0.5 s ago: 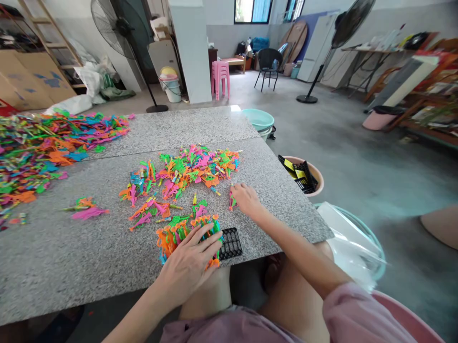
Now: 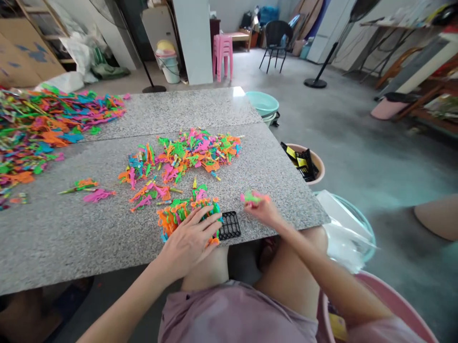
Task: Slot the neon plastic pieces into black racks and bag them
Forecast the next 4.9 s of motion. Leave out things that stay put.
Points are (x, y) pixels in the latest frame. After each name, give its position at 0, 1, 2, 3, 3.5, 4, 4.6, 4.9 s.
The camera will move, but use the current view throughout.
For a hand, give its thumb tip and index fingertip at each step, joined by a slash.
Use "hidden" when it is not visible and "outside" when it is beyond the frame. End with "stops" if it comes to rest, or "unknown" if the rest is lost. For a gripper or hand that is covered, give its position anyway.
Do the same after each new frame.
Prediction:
black plastic rack: (220, 227) (218, 223) (217, 225) (215, 227) (215, 227) (215, 229) (217, 225) (210, 239)
pink and green plastic pieces: hidden hidden hidden (196, 180) (241, 185) (241, 221) hidden hidden
left hand: (217, 239)/(224, 226) (218, 235)/(221, 224) (208, 237)/(215, 226) (210, 244)/(218, 230) (210, 240)/(218, 228) (212, 240)/(217, 226) (219, 243)/(224, 225) (208, 259)/(215, 245)
right hand: (246, 208)/(246, 208) (220, 236)/(217, 227) (220, 210)/(222, 204) (205, 189)/(195, 188) (234, 194)/(232, 192) (222, 234)/(224, 234) (219, 240)/(215, 232) (199, 201)/(192, 192)

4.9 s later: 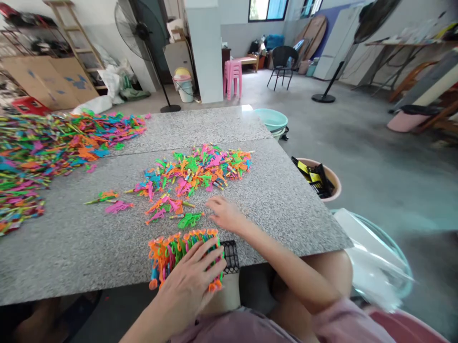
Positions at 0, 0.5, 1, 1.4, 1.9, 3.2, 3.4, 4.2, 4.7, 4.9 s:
black plastic rack: (223, 258) (221, 257) (225, 248) (224, 248) (226, 249) (224, 247) (223, 249) (221, 245) stops
green plastic pieces: (190, 220) (181, 217) (230, 196) (226, 192) (242, 222) (221, 237) (219, 237) hidden hidden hidden
left hand: (221, 280)/(228, 266) (218, 282)/(226, 265) (219, 264)/(227, 251) (218, 265)/(226, 251) (217, 264)/(225, 251) (214, 264)/(226, 251) (212, 264)/(224, 255) (216, 258)/(226, 245) stops
right hand: (211, 217)/(205, 208) (184, 225)/(177, 217) (254, 205)/(243, 203) (220, 205)/(228, 198) (233, 230)/(233, 226) (210, 213)/(208, 214) (210, 210)/(212, 215) (223, 258)/(227, 257) (225, 254)/(225, 250) (226, 255)/(226, 251)

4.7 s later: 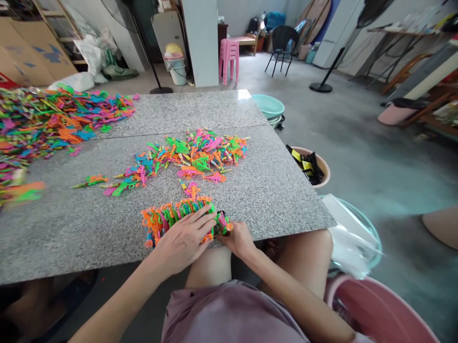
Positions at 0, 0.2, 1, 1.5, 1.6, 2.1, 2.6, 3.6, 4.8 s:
pink and orange plastic pieces: (192, 191) (192, 191) (192, 191) (192, 191) (192, 191) (192, 191) (231, 203) hidden hidden
pink plastic pieces: (216, 177) (216, 177) (216, 177) (216, 177) (216, 177) (216, 177) (216, 177) (211, 191) (206, 203)
left hand: (209, 236)/(219, 222) (209, 235)/(219, 222) (210, 233)/(218, 222) (214, 237)/(220, 221) (211, 235)/(216, 227) (208, 237)/(214, 230) (207, 234)/(212, 225) (206, 234)/(211, 233) (212, 234)/(217, 221)

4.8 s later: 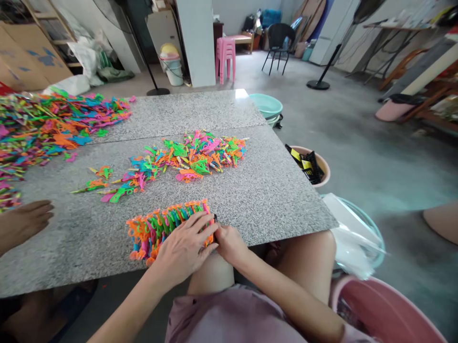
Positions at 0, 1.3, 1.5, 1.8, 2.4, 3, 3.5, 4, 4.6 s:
black plastic rack: (213, 225) (215, 227) (215, 229) (216, 232) (213, 229) (213, 230) (177, 232) stops
pink and orange plastic pieces: (188, 175) (236, 196) (230, 209) (213, 213) hidden hidden hidden hidden hidden
pink and orange plastic pieces: hidden (179, 191) (179, 191) (179, 191) (173, 190) (237, 204) (211, 229) hidden hidden
green plastic pieces: (200, 167) (200, 167) (200, 167) (200, 167) (200, 167) (200, 167) (200, 167) (198, 167) (255, 189)
left hand: (214, 241)/(219, 227) (213, 239)/(217, 227) (210, 241)/(215, 229) (211, 239)/(217, 229) (209, 240)/(215, 236) (212, 238)/(217, 232) (215, 239)/(219, 221) (211, 238)/(215, 228) (210, 236)/(216, 226)
right hand: (216, 240)/(213, 233) (238, 213)/(243, 210) (217, 213)/(218, 208) (209, 217)/(207, 217) (179, 188)/(166, 190) (225, 219)/(223, 219) (218, 237)/(214, 232) (209, 174)/(205, 171) (262, 189)/(260, 182)

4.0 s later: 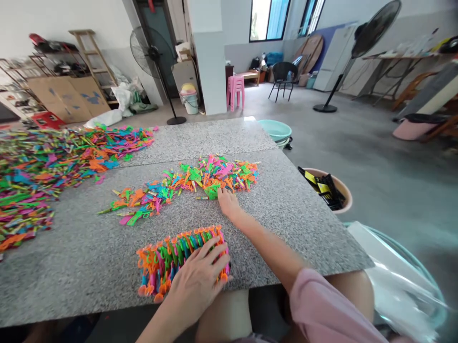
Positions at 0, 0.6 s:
green plastic pieces: (212, 191) (270, 216)
right hand: (222, 199)/(218, 195) (277, 216)/(275, 208)

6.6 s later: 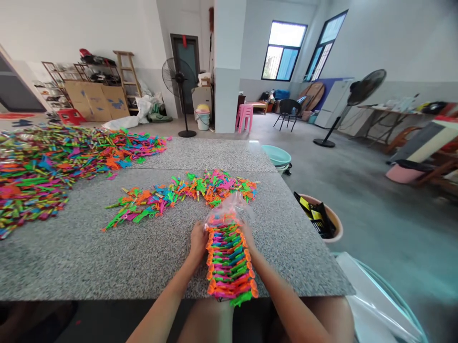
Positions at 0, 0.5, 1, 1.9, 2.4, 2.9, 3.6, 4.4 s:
black plastic rack: (230, 262) (238, 319) (234, 332) (239, 325) (239, 328) (236, 332) (239, 340) (178, 306)
clear plastic bag: (229, 210) (256, 256) (237, 253) (246, 258) (251, 287) (238, 309) (243, 325) (173, 273)
left hand: (210, 230)/(212, 227) (217, 242)/(221, 244) unknown

